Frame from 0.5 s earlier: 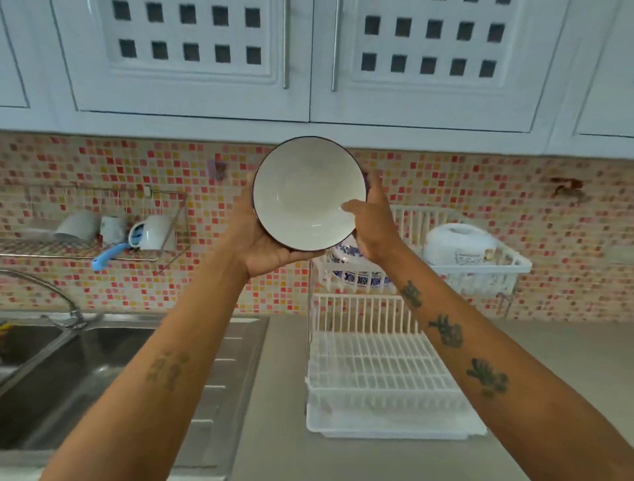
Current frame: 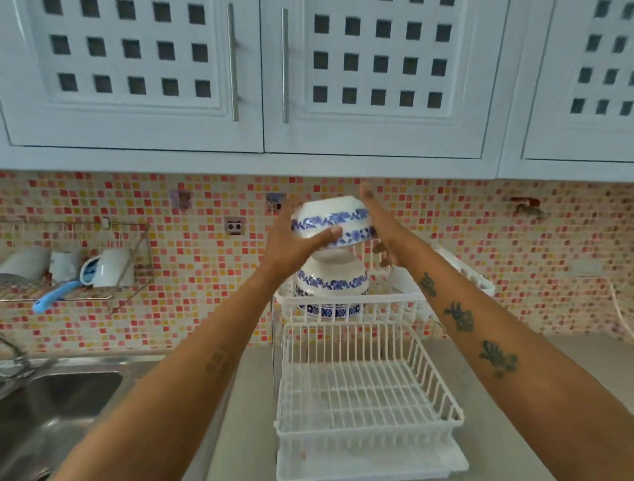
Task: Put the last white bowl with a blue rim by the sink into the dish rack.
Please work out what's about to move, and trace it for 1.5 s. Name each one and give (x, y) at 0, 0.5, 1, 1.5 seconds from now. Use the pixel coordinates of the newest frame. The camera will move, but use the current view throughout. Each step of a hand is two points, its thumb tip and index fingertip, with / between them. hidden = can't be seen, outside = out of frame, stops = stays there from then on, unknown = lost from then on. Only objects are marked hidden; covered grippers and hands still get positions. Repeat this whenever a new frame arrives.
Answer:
white bowl with blue floral band: (333, 222) (337, 251) (337, 260) (336, 262)
left hand: (340, 233)/(309, 208) (349, 273)/(321, 236) (344, 280)/(318, 244) (344, 277)/(318, 245)
right hand: (368, 187)/(352, 209) (351, 231)/(343, 244) (347, 242)/(341, 254) (349, 249)/(344, 257)

